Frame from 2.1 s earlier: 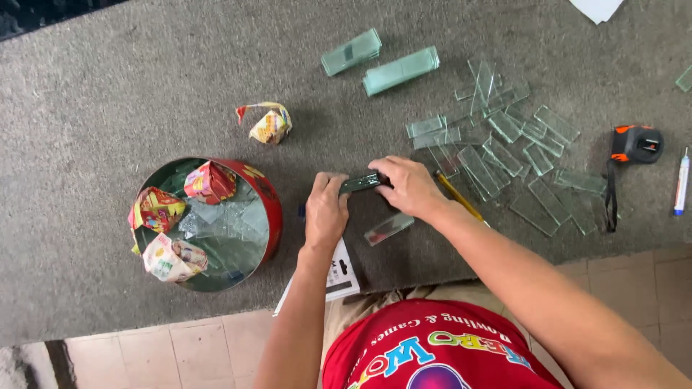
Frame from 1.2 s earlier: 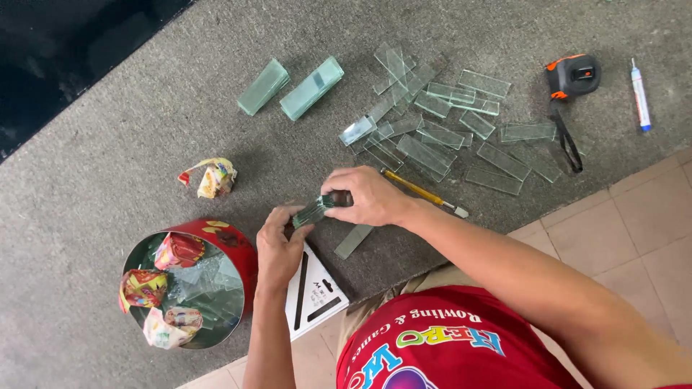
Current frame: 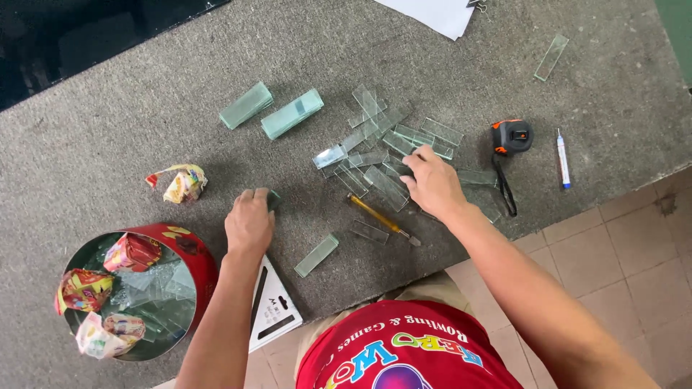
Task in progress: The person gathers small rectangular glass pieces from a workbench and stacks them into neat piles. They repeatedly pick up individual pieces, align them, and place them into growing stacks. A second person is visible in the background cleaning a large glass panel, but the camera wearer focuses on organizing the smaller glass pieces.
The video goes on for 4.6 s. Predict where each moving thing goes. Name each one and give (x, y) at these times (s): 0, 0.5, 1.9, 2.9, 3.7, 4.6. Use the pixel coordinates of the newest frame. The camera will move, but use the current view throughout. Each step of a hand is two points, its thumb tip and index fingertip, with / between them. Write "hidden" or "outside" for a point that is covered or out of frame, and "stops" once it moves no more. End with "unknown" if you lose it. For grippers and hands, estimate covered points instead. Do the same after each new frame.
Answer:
stack of clear glass strips: hidden hidden (389, 185) (391, 213) (385, 209) (398, 215)
left hand: (271, 215)/(264, 195) (292, 204)/(279, 187) (405, 181)/(390, 171) (390, 194)/(389, 186) (381, 192)/(382, 186) (393, 197)/(393, 191)
right hand: (405, 179)/(407, 165) (445, 143)/(454, 132) (405, 193)/(401, 184) (420, 101)/(418, 101) (395, 130)/(394, 119) (448, 118)/(453, 101)

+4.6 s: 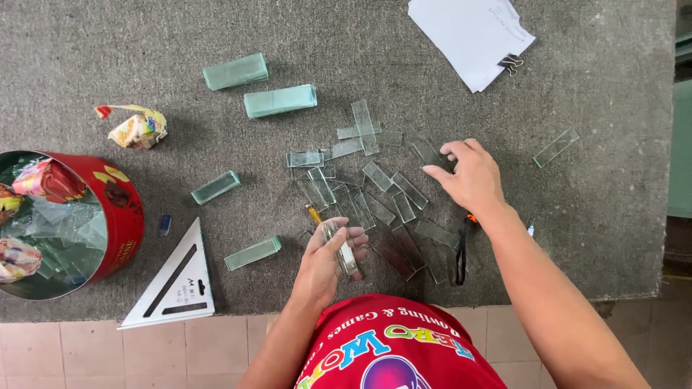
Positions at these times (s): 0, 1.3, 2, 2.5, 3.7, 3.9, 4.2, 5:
stack of clear glass strips: (341, 249) (297, 257) (281, 253) (285, 251) (286, 233) (290, 237) (292, 240) (292, 245)
greenish glass strip: (426, 152) (428, 168) stops
clear glass strip: hidden hidden hidden (367, 136) (434, 106) stops
long clear glass strip: (364, 128) (364, 128) (364, 128) (364, 128) (364, 128) (364, 128) (364, 128) (398, 128)
left hand: (342, 230)/(347, 222) (280, 233)/(299, 224) (274, 237)/(285, 221) (284, 237)/(292, 218) (266, 215)/(281, 194) (276, 218)/(292, 202) (287, 226)/(293, 209) (286, 233)/(295, 211)
right hand: (432, 168)/(444, 153) (383, 211)/(383, 211) (428, 129)/(425, 124) (372, 150)/(380, 124) (409, 138)/(419, 128) (415, 135)/(426, 126) (380, 138)/(387, 129) (399, 130)/(402, 131)

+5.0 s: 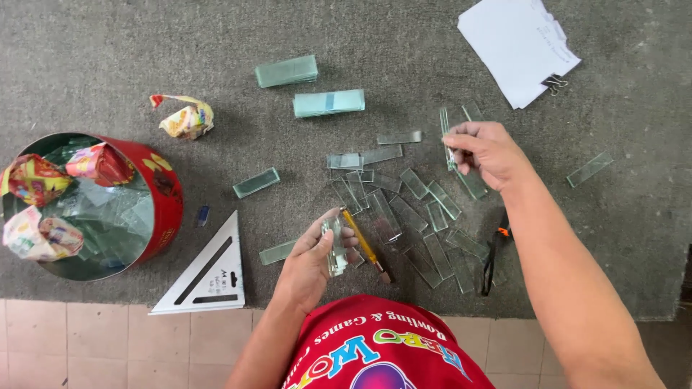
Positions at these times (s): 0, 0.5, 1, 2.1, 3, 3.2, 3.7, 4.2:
stack of clear glass strips: (334, 245) (356, 251) (352, 250) (342, 251) (350, 245) (352, 249) (346, 265) (330, 273)
greenish glass strip: (472, 182) (472, 182) (472, 182) (463, 170) (466, 175) stops
long clear glass strip: (447, 138) (497, 167) stops
left hand: (331, 233)/(337, 212) (365, 238)/(364, 217) (361, 241)/(361, 232) (350, 237)/(347, 222) (343, 231)/(349, 217) (344, 234)/(349, 218) (341, 248)/(350, 236) (328, 258)/(337, 250)
right hand: (446, 141)/(448, 141) (491, 174)/(503, 170) (499, 172)/(511, 168) (462, 184)/(474, 172) (396, 248)/(399, 195) (359, 292)/(356, 213) (343, 306)/(344, 235) (451, 252)/(486, 212)

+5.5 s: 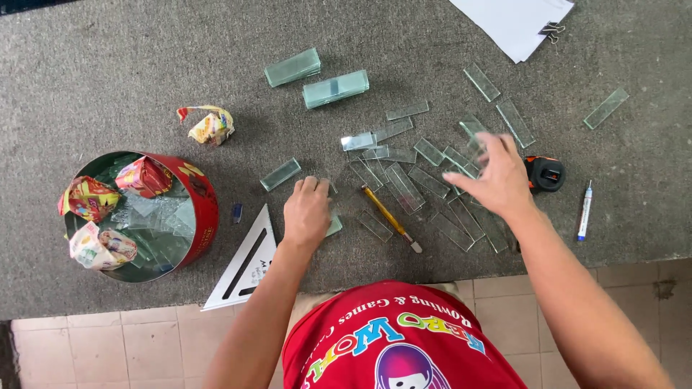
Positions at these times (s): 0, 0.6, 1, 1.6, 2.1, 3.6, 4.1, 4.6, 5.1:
stack of short glass pieces: (358, 142) (359, 141) (366, 142) (386, 183) (388, 221) (371, 242) (272, 178) (243, 157) (238, 165)
clear glass strip: (467, 158) (437, 106) stops
left hand: (327, 202)/(323, 184) (347, 151)/(347, 136) (357, 153)/(352, 137) (384, 172)/(381, 174) (395, 212)/(395, 212) (373, 233)/(379, 227) (285, 186)/(272, 171) (247, 172)/(238, 155) (319, 207)/(313, 187)
right hand: (444, 177)/(476, 140) (425, 122)/(436, 88) (392, 141)/(385, 123) (414, 173)/(406, 163) (437, 220)/(438, 210) (362, 266)/(359, 219) (362, 259)/(368, 222) (404, 249)/(409, 237) (374, 240)/(380, 225)

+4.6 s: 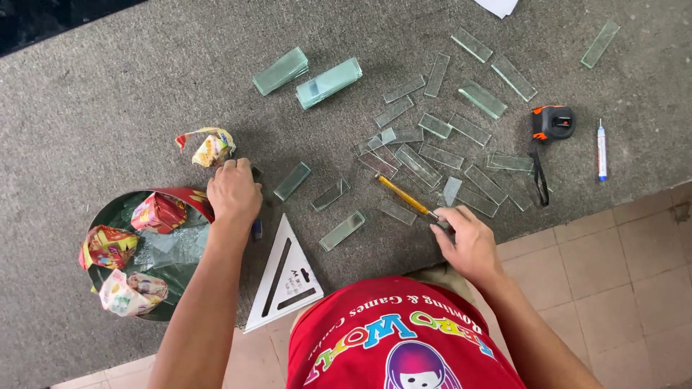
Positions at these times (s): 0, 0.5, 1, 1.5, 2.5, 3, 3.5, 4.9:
small bunch of glass pieces: hidden hidden hidden (348, 198) (449, 223) (456, 221) (390, 275) hidden
clear glass strip: (470, 130) (470, 130) (470, 130) (470, 130) (470, 130) (469, 134) (433, 128) hidden
left hand: (258, 187)/(246, 172) (337, 206)/(327, 188) (337, 207)/(327, 194) (363, 197)/(353, 182) (455, 215)/(456, 216) (464, 211)/(463, 212) (386, 264)/(384, 261) unknown
right hand: (433, 228)/(436, 216) (400, 226)/(403, 210) (396, 222)/(404, 207) (361, 175)/(373, 168) (451, 200)/(466, 198) (501, 141)/(493, 154) (447, 142)/(439, 146) (263, 186)/(255, 184)

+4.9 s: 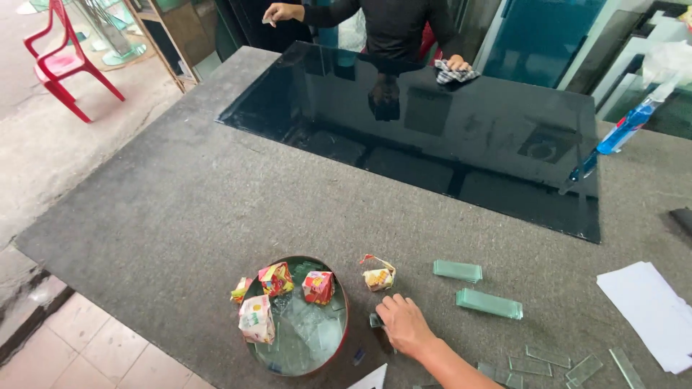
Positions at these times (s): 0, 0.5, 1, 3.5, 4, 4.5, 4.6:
small bunch of glass pieces: hidden hidden outside (591, 242) (604, 237) outside outside
right hand: (386, 326)/(384, 319) (401, 362)/(400, 337) outside unknown

